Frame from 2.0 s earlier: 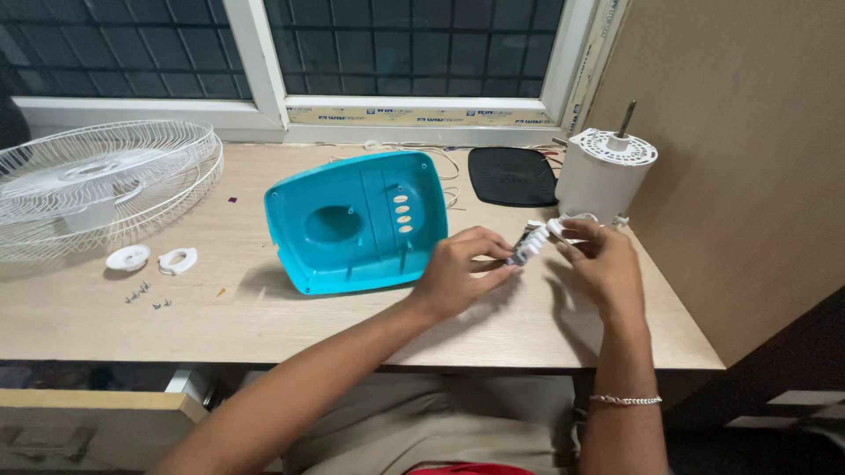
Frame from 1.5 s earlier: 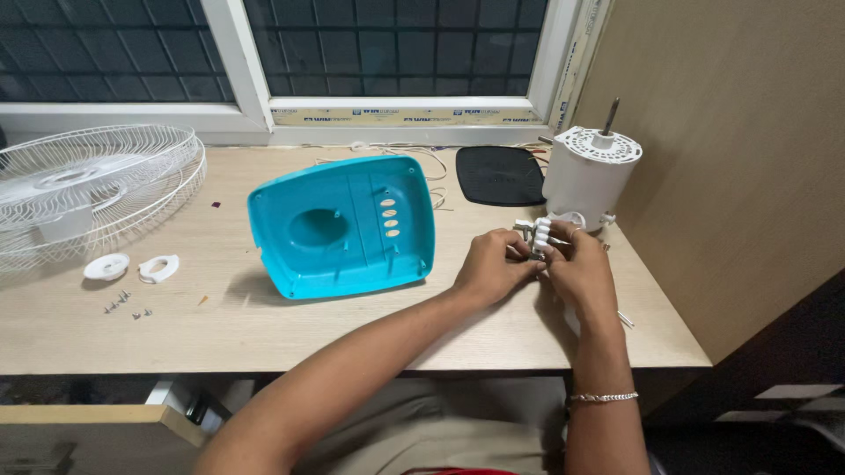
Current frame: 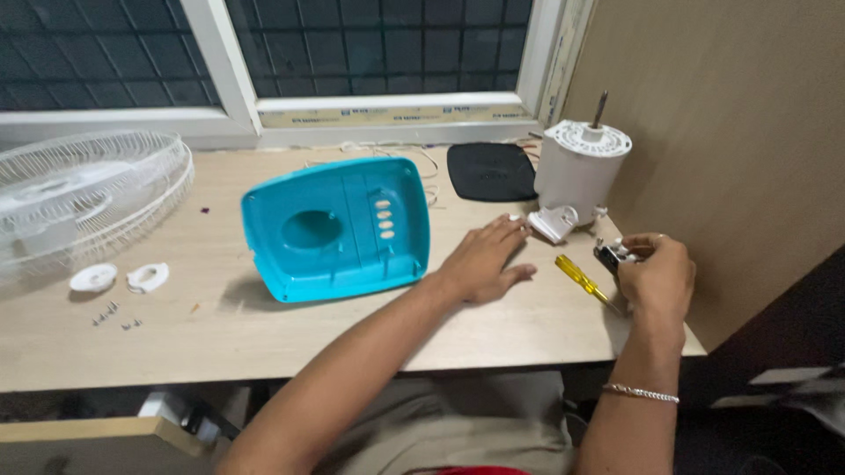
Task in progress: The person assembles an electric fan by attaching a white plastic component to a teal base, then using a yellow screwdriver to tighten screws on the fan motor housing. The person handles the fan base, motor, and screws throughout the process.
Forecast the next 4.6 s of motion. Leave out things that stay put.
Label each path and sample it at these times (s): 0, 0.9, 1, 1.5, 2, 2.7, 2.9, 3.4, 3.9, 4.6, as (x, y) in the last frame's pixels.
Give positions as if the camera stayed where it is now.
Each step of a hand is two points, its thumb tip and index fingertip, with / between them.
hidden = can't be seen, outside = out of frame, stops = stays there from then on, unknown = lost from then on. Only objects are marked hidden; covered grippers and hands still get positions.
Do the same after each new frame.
black push-button switch with white buttons: (611, 255) (578, 262) stops
teal fan base with stand: (337, 228) (337, 228) (337, 228) (337, 228) (337, 228) (337, 228) (337, 228) (337, 228) (346, 221) (382, 167)
bolt with white plastic knob: (516, 220) (503, 243) (504, 245) (515, 234) (339, 214) (28, 317) (57, 317) (75, 304) (92, 291) (92, 291)
short metal bolt: hidden hidden hidden (584, 225) (410, 202) (158, 300) (157, 298) (176, 280) stops
left hand: (534, 271)/(528, 227) (496, 245)/(496, 236) (496, 247)/(495, 240) (501, 239)/(514, 219) (304, 225)/(310, 202) outside (21, 327)/(9, 326) (52, 269)/(37, 279) (298, 249)/(262, 220) (315, 199)/(317, 165)
right hand: (635, 268)/(630, 243) (581, 241)/(590, 230) (582, 237)/(590, 228) (580, 235)/(588, 224) (403, 232)/(390, 213) (133, 315)/(133, 304) (126, 310)/(134, 303) (177, 301)/(148, 296) (399, 223)/(431, 196) (485, 146)/(447, 158)

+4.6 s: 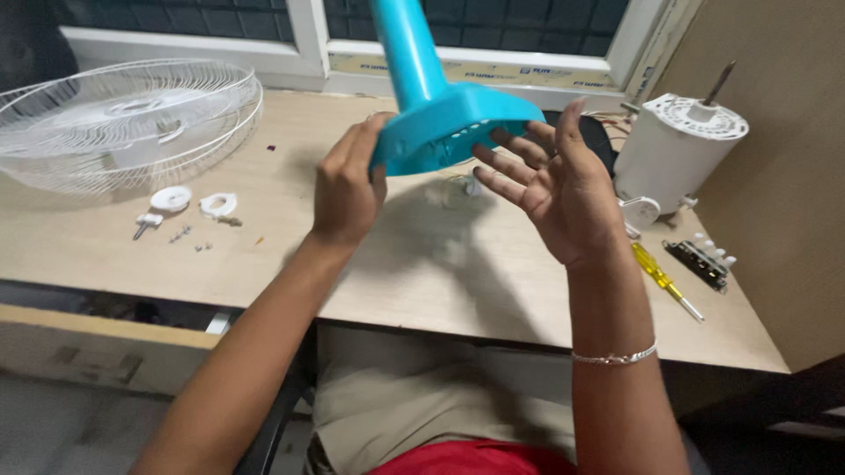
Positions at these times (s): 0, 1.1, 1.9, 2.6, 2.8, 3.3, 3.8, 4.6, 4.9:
teal fan base with stand: (452, 127) (550, 126) (576, 117) (587, 123) stops
white cylindrical capacitor with wires: (473, 185) (473, 185) (504, 169) (478, 99) (490, 106) (541, 109) (520, 164) (487, 125) (447, 120)
left hand: (377, 155)/(384, 117) (521, 137)/(510, 113) (525, 183)/(518, 155) (479, 94)/(489, 91) (477, 89)/(500, 96) (508, 115)/(512, 97) (475, 172)/(468, 153) (504, 165)/(493, 147) (478, 151)/(465, 142)
right hand: (584, 109)/(524, 123) (595, 127)/(581, 139) (560, 132)/(574, 128) (530, 145)/(537, 124) (507, 148)/(542, 101) (541, 113)/(554, 96) (513, 171)/(522, 149) (592, 119)/(593, 93) (645, 100)/(789, 83)

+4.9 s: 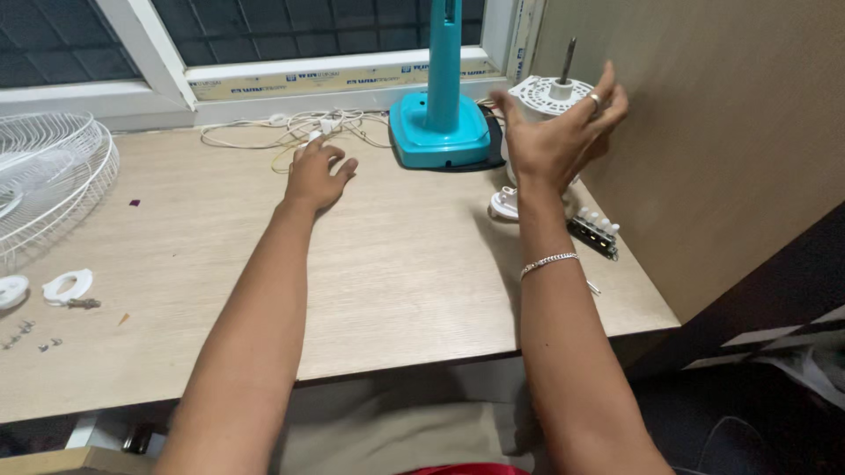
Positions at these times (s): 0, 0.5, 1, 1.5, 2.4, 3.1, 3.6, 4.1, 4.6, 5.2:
white fan motor housing: (548, 124) (552, 122) (381, 139) (347, 159) (341, 157) (335, 155) (330, 160) (324, 180) (315, 189) (308, 198)
left hand: (356, 164)/(343, 156) (337, 169)/(332, 156) (369, 199)/(334, 134) (356, 221)/(333, 161) (345, 220)/(319, 153) (329, 211)/(304, 142) (243, 147)/(300, 126) (237, 149)/(302, 134) (224, 152)/(293, 144) (235, 170)/(255, 181)
right hand: (494, 94)/(616, 61) (508, 122)/(621, 70) (360, 134)/(434, 108) (320, 199)/(383, 116) (330, 188)/(380, 111) (324, 207)/(362, 116) (322, 214)/(367, 122) (340, 220)/(341, 139) (365, 222)/(340, 161) (382, 215)/(369, 184)

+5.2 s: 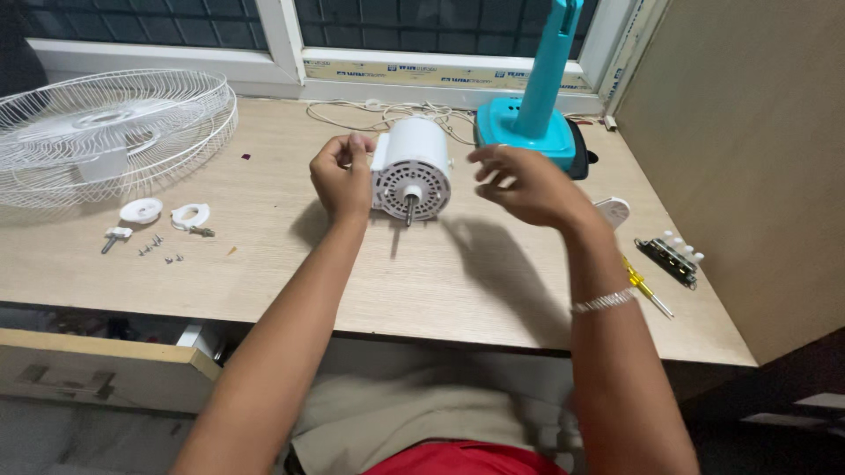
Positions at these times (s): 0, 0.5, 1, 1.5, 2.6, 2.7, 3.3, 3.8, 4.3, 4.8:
white fan motor housing: (412, 168) (388, 164) (387, 164) (382, 168) stops
yellow screwdriver: (640, 284) (640, 284) (610, 254) (598, 269) (453, 210) (450, 204) (455, 199) (456, 204) (456, 202) (434, 209)
left hand: (357, 134)/(370, 146) (358, 186)/(357, 170) (371, 210)/(344, 165) (379, 215)/(345, 162) (391, 222)/(337, 150) (389, 220)/(339, 150) (387, 223)/(351, 139) (389, 221)/(356, 140) stops
right hand: (480, 191)/(471, 162) (590, 252)/(600, 237) (585, 259)/(596, 243) (581, 268)/(599, 242) (455, 206)/(473, 203) (456, 202)/(461, 195) (441, 196)/(450, 197) (442, 196)/(447, 198) (436, 198)/(444, 193) (423, 209)/(426, 197)

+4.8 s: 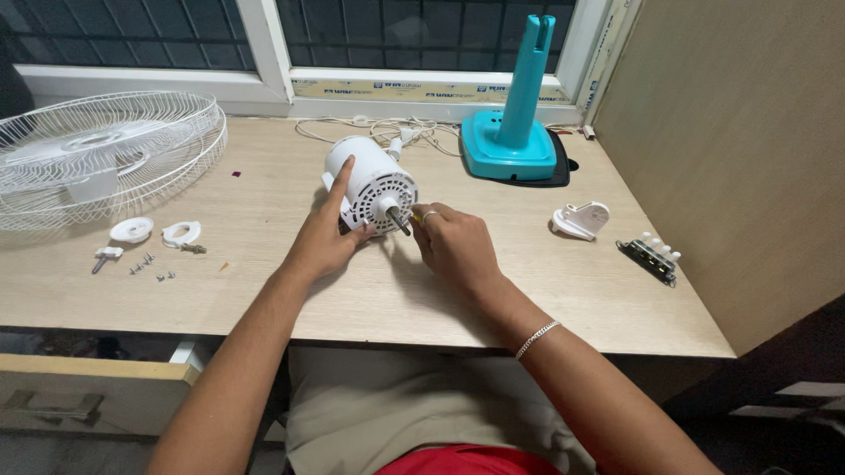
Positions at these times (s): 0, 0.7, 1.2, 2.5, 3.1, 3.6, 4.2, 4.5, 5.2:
left hand: (376, 232)/(351, 157) (372, 234)/(350, 159) (371, 235)/(350, 160) (381, 238)/(334, 154) stops

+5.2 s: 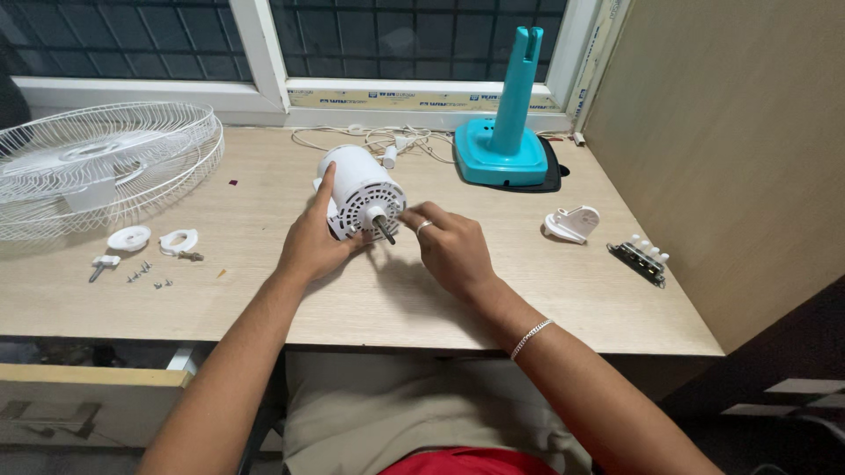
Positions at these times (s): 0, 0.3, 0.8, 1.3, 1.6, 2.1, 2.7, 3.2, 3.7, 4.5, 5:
white fan motor housing: (360, 193) (362, 192) (361, 192) (361, 193) (363, 193) (362, 193) (363, 193) (364, 194) (364, 195) (377, 223) (377, 220)
yellow screwdriver: (407, 219) (416, 218) (409, 219) (415, 218) (413, 220) (412, 220) (423, 215) (420, 222) (420, 222) (437, 275) (443, 264)
left hand: (374, 242)/(330, 161) (375, 243)/(331, 161) (374, 242)/(330, 161) (374, 242)/(331, 162) (375, 243)/(331, 161) (378, 243)/(331, 162) (377, 244)/(331, 162) (376, 242)/(331, 162) (378, 244)/(333, 163) (381, 279)/(340, 191) (387, 280)/(341, 190)
right hand: (411, 224)/(399, 211) (404, 220)/(419, 214) (415, 221)/(408, 221) (407, 221)/(415, 217) (415, 222)/(410, 217) (409, 223)/(412, 216) (410, 219)/(419, 200) (413, 228)/(411, 213) (410, 229)/(406, 212) (432, 281)/(441, 257) (438, 276)/(443, 257)

